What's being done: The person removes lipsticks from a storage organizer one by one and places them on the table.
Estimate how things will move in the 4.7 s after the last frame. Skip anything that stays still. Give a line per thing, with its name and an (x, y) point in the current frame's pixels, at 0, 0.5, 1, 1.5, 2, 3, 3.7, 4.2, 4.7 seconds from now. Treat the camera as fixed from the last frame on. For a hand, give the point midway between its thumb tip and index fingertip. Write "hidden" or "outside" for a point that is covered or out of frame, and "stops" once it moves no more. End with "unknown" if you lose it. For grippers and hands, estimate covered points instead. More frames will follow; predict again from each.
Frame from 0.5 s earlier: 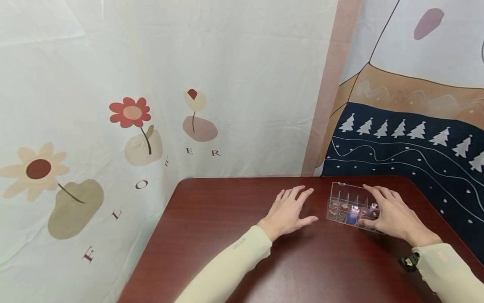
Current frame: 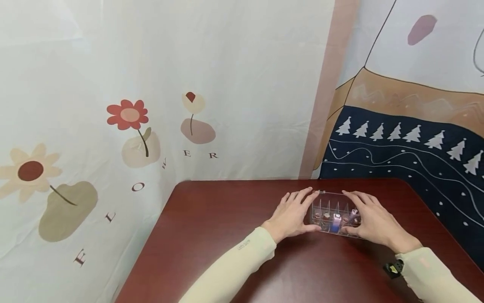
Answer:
clear plastic lipstick organizer: (338, 215) (324, 216) (309, 218) (294, 220) (283, 221) (277, 220) stops
pink and blue gradient lipstick: (354, 216) (354, 216) (354, 216) (354, 216) (354, 216) (354, 216) (354, 216) (354, 216) (286, 207)
left hand: (313, 210) (299, 210) (284, 212) (268, 215) (256, 218) (251, 217) (275, 211) (283, 212) (287, 214)
right hand: (336, 212) (322, 212) (308, 213) (300, 215) (287, 216) stops

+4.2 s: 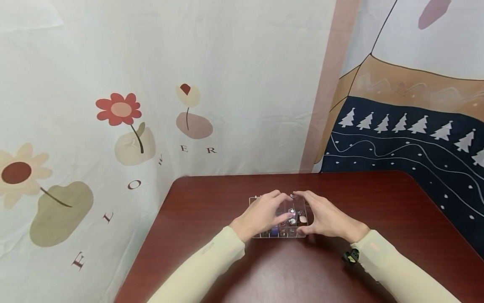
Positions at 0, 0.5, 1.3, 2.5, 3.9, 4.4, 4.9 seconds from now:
pink and blue gradient lipstick: (292, 214) (292, 214) (291, 214) (286, 212) (254, 199) (240, 195) (237, 200)
left hand: (285, 209) (289, 211) (289, 213) (283, 206) (247, 193) (232, 189) (230, 195)

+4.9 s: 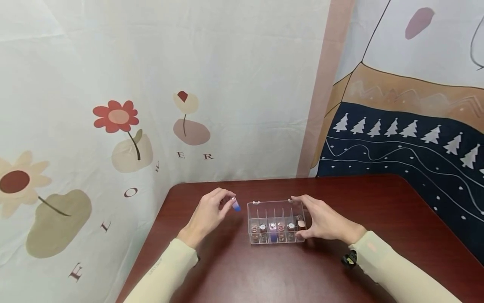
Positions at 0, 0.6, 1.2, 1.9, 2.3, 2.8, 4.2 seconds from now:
pink and blue gradient lipstick: (235, 205) (237, 215) stops
left hand: (228, 200) (230, 209) (231, 212) (234, 202) (247, 203) (263, 206) (291, 215)

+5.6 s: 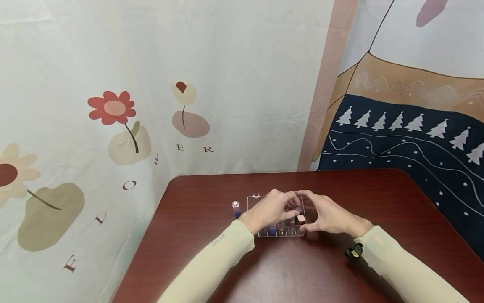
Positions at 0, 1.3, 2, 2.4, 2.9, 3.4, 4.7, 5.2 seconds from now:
black lipstick: (298, 212) (292, 210) (280, 206) (276, 205) (265, 201) (252, 197) (222, 198) (225, 207)
left hand: (293, 210) (285, 202) (273, 201) (268, 199) (255, 196) (243, 192) (212, 192) (215, 202)

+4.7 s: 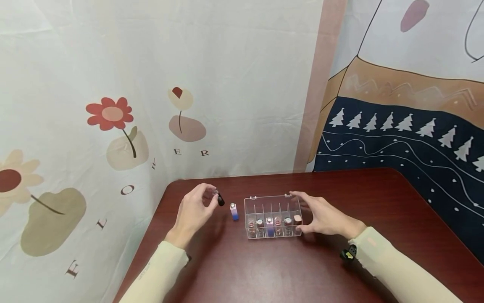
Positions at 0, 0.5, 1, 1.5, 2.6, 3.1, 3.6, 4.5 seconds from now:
black lipstick: (219, 199) (222, 209) (225, 214) stops
left hand: (209, 194) (213, 204) (216, 210) (217, 210) (229, 200) (248, 201) (266, 209) (290, 217)

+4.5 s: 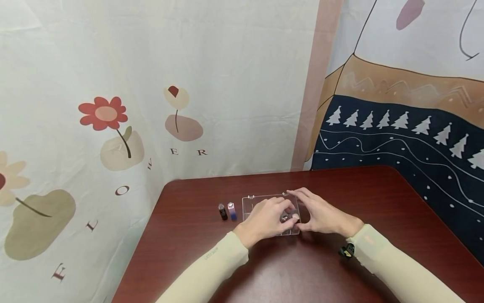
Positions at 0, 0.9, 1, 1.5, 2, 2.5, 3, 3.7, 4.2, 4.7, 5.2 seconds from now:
brown lipstick with rose-gold top: (295, 220) (295, 220) (295, 220) (295, 219) (295, 218) (294, 217) (292, 215) (284, 211) (274, 207) (262, 206) (252, 204)
left hand: (288, 216) (289, 219) (289, 219) (288, 218) (287, 216) (285, 214) (283, 211) (275, 207) (264, 203) (253, 201) (242, 200)

